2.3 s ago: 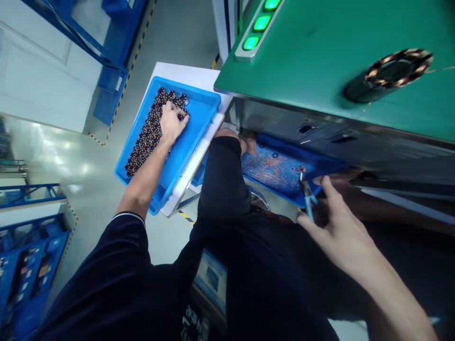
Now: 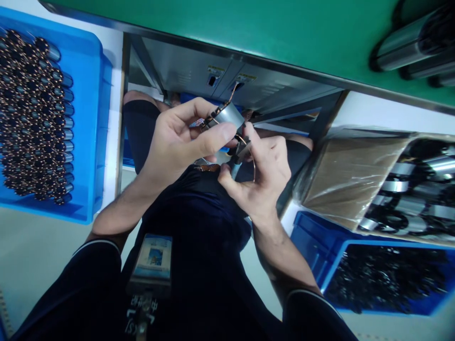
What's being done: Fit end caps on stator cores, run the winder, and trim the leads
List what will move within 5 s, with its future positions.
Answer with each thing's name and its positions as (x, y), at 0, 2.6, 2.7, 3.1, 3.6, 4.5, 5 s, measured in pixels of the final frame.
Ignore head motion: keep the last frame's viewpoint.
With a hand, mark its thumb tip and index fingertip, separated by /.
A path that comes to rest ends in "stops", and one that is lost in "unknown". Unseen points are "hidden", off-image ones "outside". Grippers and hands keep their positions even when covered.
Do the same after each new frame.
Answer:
blue-handled wire cutters: (238, 159) outside stops
left hand: (251, 122)/(224, 132) (190, 177)/(191, 176) (200, 185)/(201, 183) (230, 196)/(223, 190) outside outside outside

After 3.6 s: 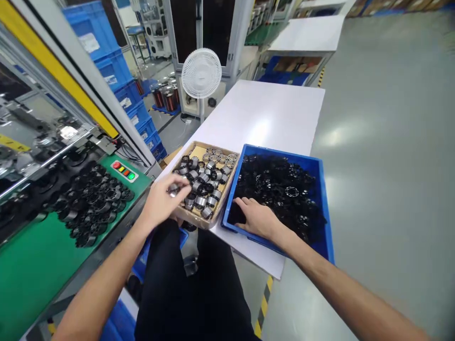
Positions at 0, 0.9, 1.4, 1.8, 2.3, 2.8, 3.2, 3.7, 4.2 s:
steel stator core: hidden (209, 136) (184, 208) (191, 213) (201, 197) (219, 171) (223, 174) (229, 174) (228, 174)
steel stator core: hidden (209, 146) (179, 222) (186, 227) (201, 210) (218, 184) (222, 185) (227, 186) (227, 185)
black plastic end cap: hidden hidden (251, 207) (252, 203) (258, 178) (226, 172) (229, 174) (234, 175) (233, 175)
left hand: (187, 186)/(188, 187) (207, 147)/(208, 143) (186, 202)/(187, 211) (193, 205)/(201, 212) (203, 191)/(208, 204) (219, 162)/(223, 165) (224, 164)/(227, 165) (231, 165)/(233, 166) (234, 166)/(233, 168)
right hand: (238, 222)/(234, 204) (238, 220)/(234, 213) (244, 211)/(241, 209) (249, 205)/(247, 201) (242, 180)/(248, 178) (225, 179)/(226, 178) (226, 183)/(232, 169) stops

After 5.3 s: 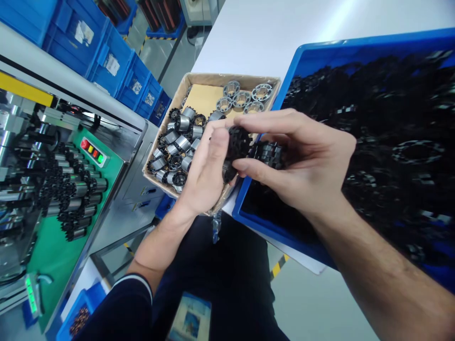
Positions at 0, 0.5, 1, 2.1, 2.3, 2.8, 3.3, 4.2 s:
steel stator core: (229, 142) (225, 145) (191, 85) (195, 99) stops
steel stator core: (228, 171) (221, 170) hidden (217, 136) (223, 139) (224, 143) (219, 141) (215, 144)
black plastic end cap: (240, 142) (238, 145) (183, 85) hidden hidden hidden hidden hidden
black plastic end cap: (270, 154) (269, 154) (277, 116) (235, 141) (239, 140) (236, 144) (233, 143) (202, 141)
black plastic end cap: hidden hidden hidden (260, 142) (263, 139) (266, 163) (256, 134) (247, 142)
left hand: (214, 122)/(244, 128) (232, 123)/(244, 116) (213, 90)/(199, 74) (203, 107)/(226, 128) (225, 115)/(231, 123) (229, 115)/(245, 129) (236, 126)/(244, 128) (220, 124)/(234, 136)
right hand: (225, 168)/(239, 130) (225, 167)/(239, 133) (247, 134)/(267, 79) (225, 169)/(243, 122) (227, 166)/(243, 119) (223, 170)/(234, 147) (234, 161)/(258, 112) (235, 138)/(247, 127)

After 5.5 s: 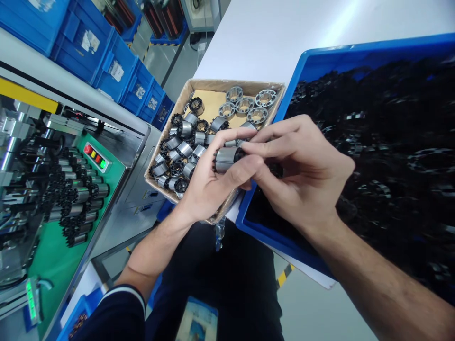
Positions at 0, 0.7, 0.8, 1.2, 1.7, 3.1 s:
steel stator core: hidden hidden hidden (219, 55) (201, 164) (229, 157)
steel stator core: hidden hidden hidden (219, 90) (195, 190) (227, 183)
black plastic end cap: hidden hidden hidden (296, 138) (264, 143) (238, 157)
left hand: (253, 152)/(254, 138) (217, 112)/(229, 98) (219, 114)/(232, 101) (215, 86)/(215, 77) (191, 144)/(212, 136) (222, 138)/(250, 145)
right hand: (241, 156)/(238, 159) (272, 158)/(273, 142) (274, 158)/(273, 142) (288, 146)/(284, 133) (239, 158)/(257, 121) (231, 174)/(245, 147)

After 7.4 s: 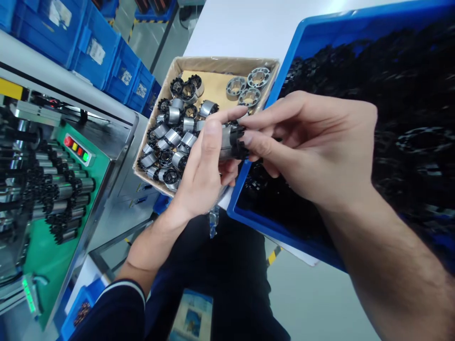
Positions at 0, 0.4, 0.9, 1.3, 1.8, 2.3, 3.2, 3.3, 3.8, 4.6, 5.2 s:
steel stator core: (225, 140) (224, 143) (210, 168) (169, 174) (172, 217) (149, 200) (180, 155) (180, 156) (175, 156) hidden hidden
steel stator core: hidden hidden hidden hidden hidden hidden (233, 89) (233, 89) (233, 89) (233, 89) (236, 26)
black plastic end cap: (238, 140) (236, 142) (203, 177) hidden hidden hidden hidden hidden hidden hidden hidden
black plastic end cap: hidden hidden hidden hidden hidden (247, 151) (184, 152) (186, 154) (184, 154) hidden hidden
black plastic end cap: hidden hidden hidden hidden hidden hidden (202, 171) (205, 171) (206, 174) (319, 55) (287, 77)
left hand: (224, 112)/(246, 111) (216, 108)/(251, 115) (243, 125)/(262, 138) (172, 158)/(201, 175) (167, 216)/(194, 197) (136, 184)/(164, 192) (161, 144)/(195, 125) (161, 142)/(198, 128) (188, 150)/(197, 138) (226, 90)/(223, 82) (249, 34)/(239, 26)
right hand: (224, 140)/(242, 127) (232, 134)/(234, 134) (276, 179)/(274, 157) (281, 168)/(276, 164) (275, 186)/(263, 178) (230, 165)/(226, 129) (200, 176)/(179, 138) (202, 171)/(179, 141) (192, 162)/(170, 121) (309, 57)/(318, 17) (281, 67)/(267, 51)

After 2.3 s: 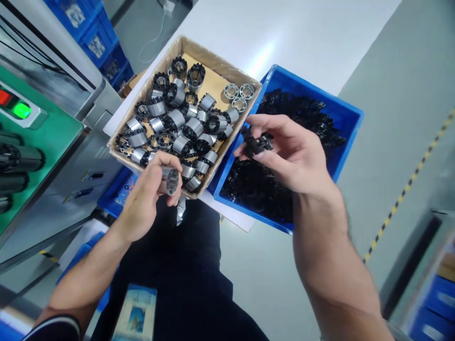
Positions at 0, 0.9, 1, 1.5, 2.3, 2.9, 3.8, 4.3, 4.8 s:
steel stator core: (168, 180) (225, 134) (224, 135) (212, 135) hidden hidden hidden hidden hidden
steel stator core: hidden (236, 90) (236, 90) (236, 90) (236, 90) (276, 38) (253, 118) (238, 136) (248, 125)
black plastic end cap: (257, 143) (239, 131) (236, 133) (227, 134) hidden hidden hidden hidden hidden
black plastic end cap: hidden (254, 151) (253, 151) (252, 154) (304, 89) (304, 96) (269, 119) (251, 136) (261, 119)
black plastic end cap: hidden hidden hidden hidden hidden hidden (298, 127) (285, 136) (293, 134)
left hand: (161, 159)/(180, 172) (227, 116)/(237, 109) (226, 115)/(237, 113) (241, 130)/(227, 123) (226, 88)/(226, 80) (284, 51)/(270, 39) (270, 84)/(265, 106) (281, 103)/(239, 132) (283, 70)/(252, 119)
right hand: (245, 152)/(237, 122) (234, 157)/(260, 114) (235, 153)/(251, 118) (228, 144)/(245, 96) (303, 88)/(309, 64) (316, 87)/(293, 71) (276, 114)/(267, 111) (244, 132)/(256, 120) (254, 135)/(249, 123)

